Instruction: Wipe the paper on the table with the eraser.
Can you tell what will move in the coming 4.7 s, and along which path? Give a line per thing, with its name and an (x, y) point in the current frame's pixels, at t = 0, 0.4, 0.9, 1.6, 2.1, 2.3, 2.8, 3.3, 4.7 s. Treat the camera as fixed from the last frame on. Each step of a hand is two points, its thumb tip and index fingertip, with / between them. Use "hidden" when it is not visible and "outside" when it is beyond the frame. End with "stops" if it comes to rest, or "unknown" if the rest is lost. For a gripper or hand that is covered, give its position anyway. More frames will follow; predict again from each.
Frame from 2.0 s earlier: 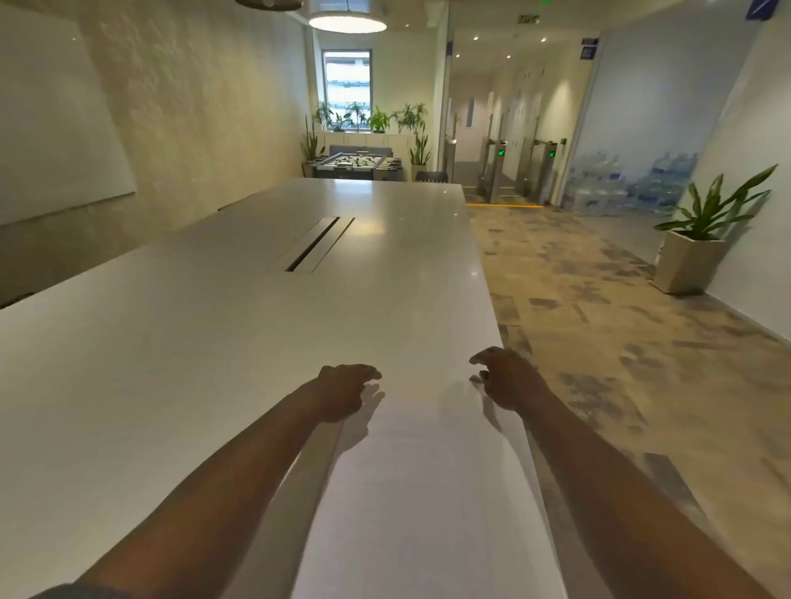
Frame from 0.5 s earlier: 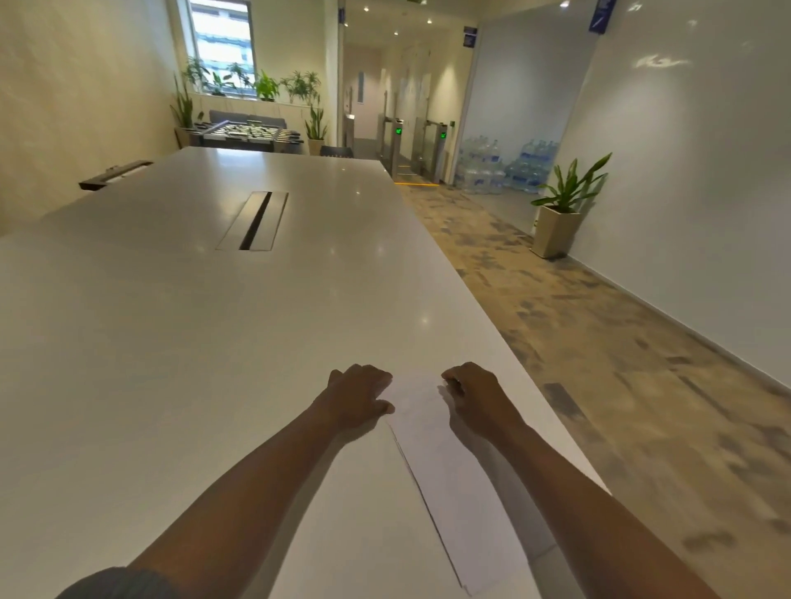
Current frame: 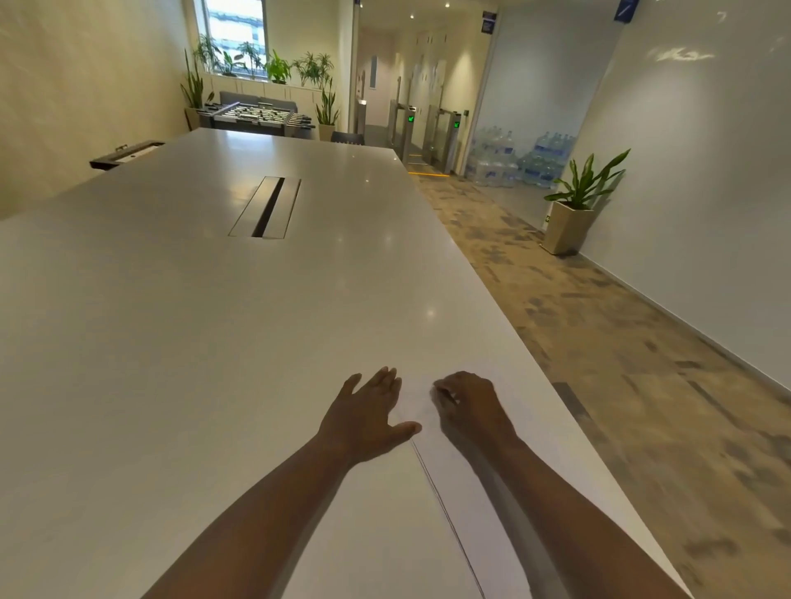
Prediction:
small eraser: (438, 392) (406, 397) (410, 398) (435, 394) (434, 391) (475, 384) (462, 381) (483, 376) (469, 376)
right hand: (438, 391)/(438, 403) (417, 397)/(419, 417) (425, 397)/(429, 416) (442, 392)/(440, 410) (450, 396)/(458, 414) (488, 397)/(496, 404) (479, 388)/(486, 398) (498, 385)/(498, 393) (482, 380)/(476, 396)

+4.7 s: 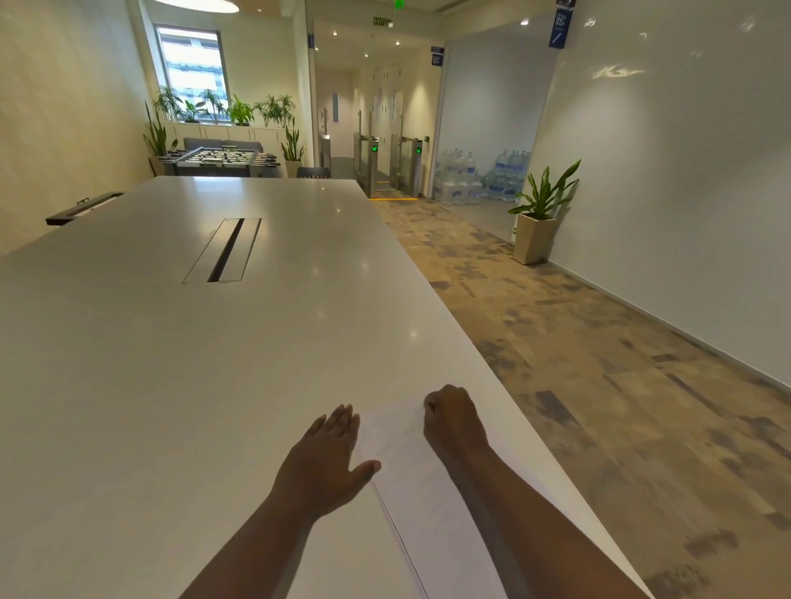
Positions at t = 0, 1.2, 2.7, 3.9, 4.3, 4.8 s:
small eraser: (428, 405) (434, 419) (386, 449) (384, 457) (421, 429) (406, 425)
left hand: (374, 456)/(354, 404) (374, 456)/(354, 404) (385, 477)/(362, 412) (381, 476)/(361, 414) stops
right hand: (441, 407)/(435, 425) (450, 425)/(454, 440) (390, 444)/(385, 453) (393, 457)/(384, 464) (437, 434)/(437, 455) (422, 432)/(422, 450)

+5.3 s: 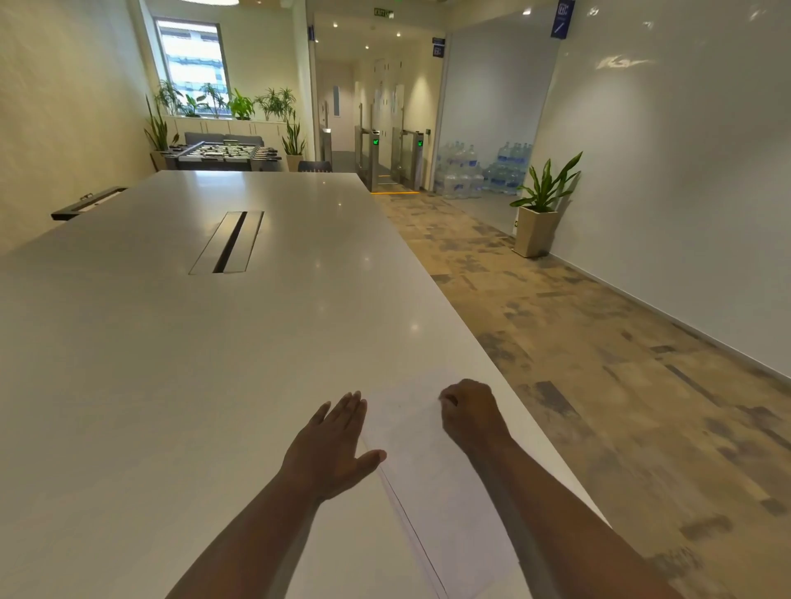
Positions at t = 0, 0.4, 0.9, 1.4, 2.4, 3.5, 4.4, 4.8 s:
small eraser: (442, 398) (452, 394) (438, 414) (474, 400) (436, 401) (393, 432) (402, 425) (403, 431)
right hand: (454, 409)/(456, 418) (465, 409)/(468, 415) (456, 419)/(458, 434) (487, 407)/(491, 415) (449, 408)/(449, 424) (402, 433)/(396, 442) (410, 424)/(407, 438) (408, 429)/(405, 437)

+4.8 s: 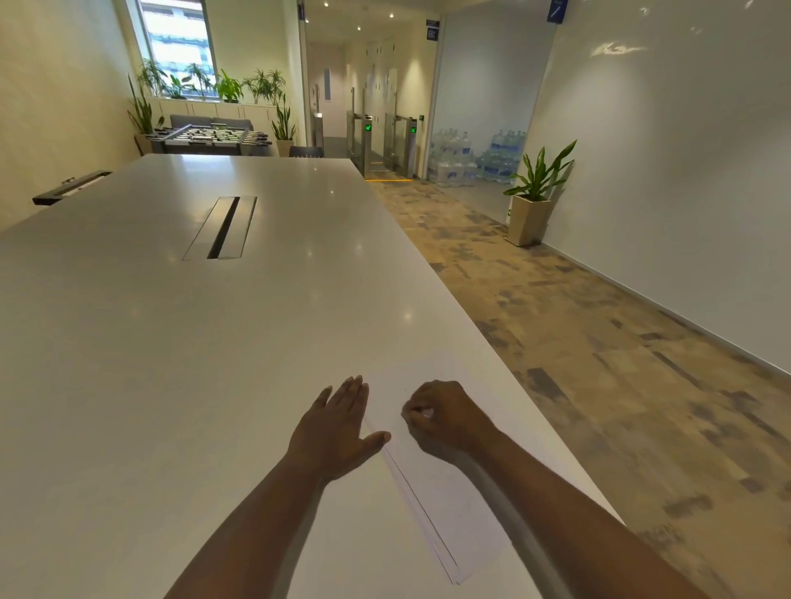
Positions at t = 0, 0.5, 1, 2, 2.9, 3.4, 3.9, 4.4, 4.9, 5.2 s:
small eraser: (407, 414) (395, 428) (404, 426) (438, 416) (479, 393) (450, 399) (471, 391) (422, 414) (435, 405) (413, 420)
right hand: (412, 412)/(409, 419) (402, 427)/(394, 430) (411, 428)/(403, 432) (451, 423)/(448, 432) (492, 404)/(500, 404) (462, 401)/(465, 418) (487, 405)/(489, 408) (436, 416)/(433, 430) (447, 412)/(443, 423) (423, 421)/(416, 428)

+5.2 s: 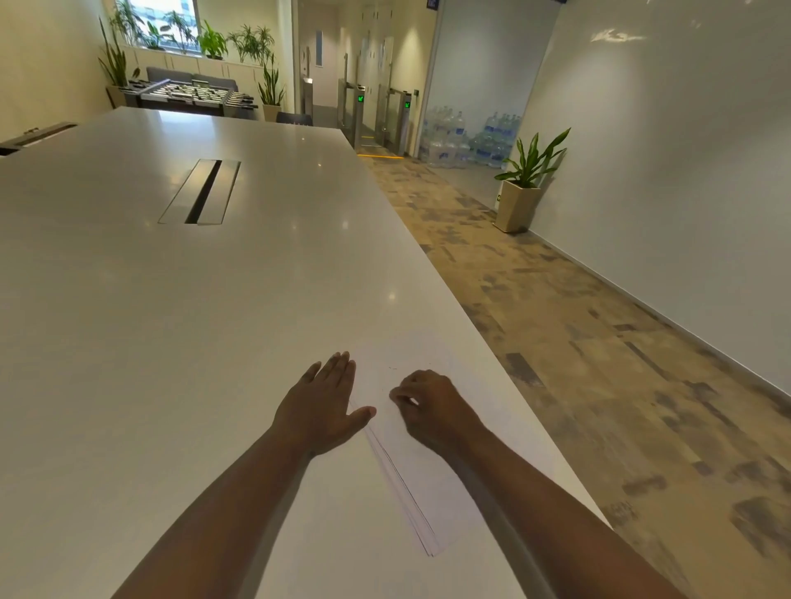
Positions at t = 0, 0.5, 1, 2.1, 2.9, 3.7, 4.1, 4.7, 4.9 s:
small eraser: (394, 396) (431, 376) (431, 378) (465, 378) (460, 379) (465, 385) (453, 384) (417, 377) (409, 378)
right hand: (404, 397)/(396, 405) (445, 380)/(449, 396) (444, 384)/(445, 400) (481, 389)/(488, 395) (470, 388)/(478, 396) (479, 393)/(476, 407) (466, 392)/(474, 402) (430, 385)/(427, 398) (421, 379)/(425, 398)

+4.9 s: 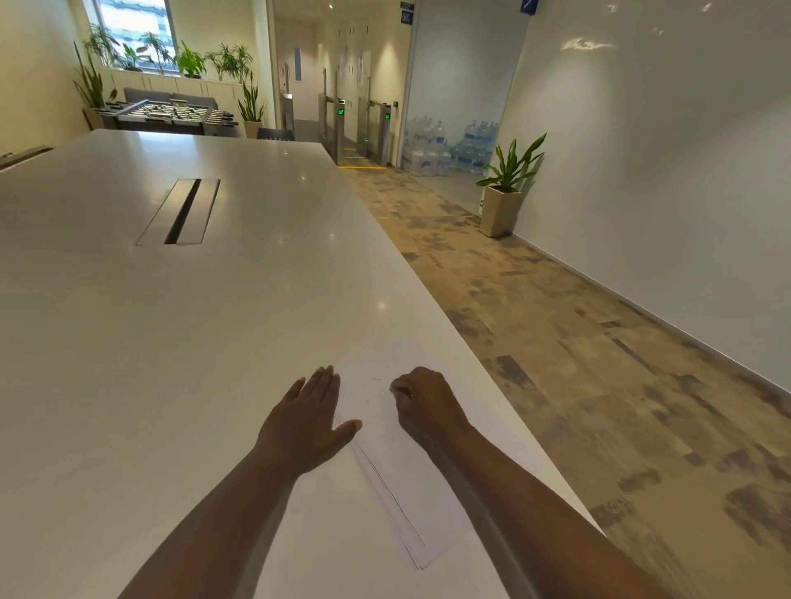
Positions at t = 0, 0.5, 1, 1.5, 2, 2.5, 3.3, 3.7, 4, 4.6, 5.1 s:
small eraser: (394, 389) (383, 397) (409, 409) (424, 409) (384, 438) (423, 416) (396, 444) (422, 428) (426, 426) (426, 439) (413, 458)
left hand: (355, 418)/(333, 369) (354, 419)/(332, 370) (368, 426)/(348, 378) (370, 434)/(345, 386) (358, 427)/(346, 386) (370, 435)/(343, 385) stops
right hand: (406, 390)/(410, 408) (390, 397)/(389, 410) (413, 412)/(408, 407) (441, 415)/(449, 427) (397, 435)/(402, 456) (437, 418)/(442, 434) (406, 440)/(404, 452) (434, 426)/(438, 441) (438, 426)/(435, 444) (441, 442)/(437, 457) (421, 453)/(413, 461)

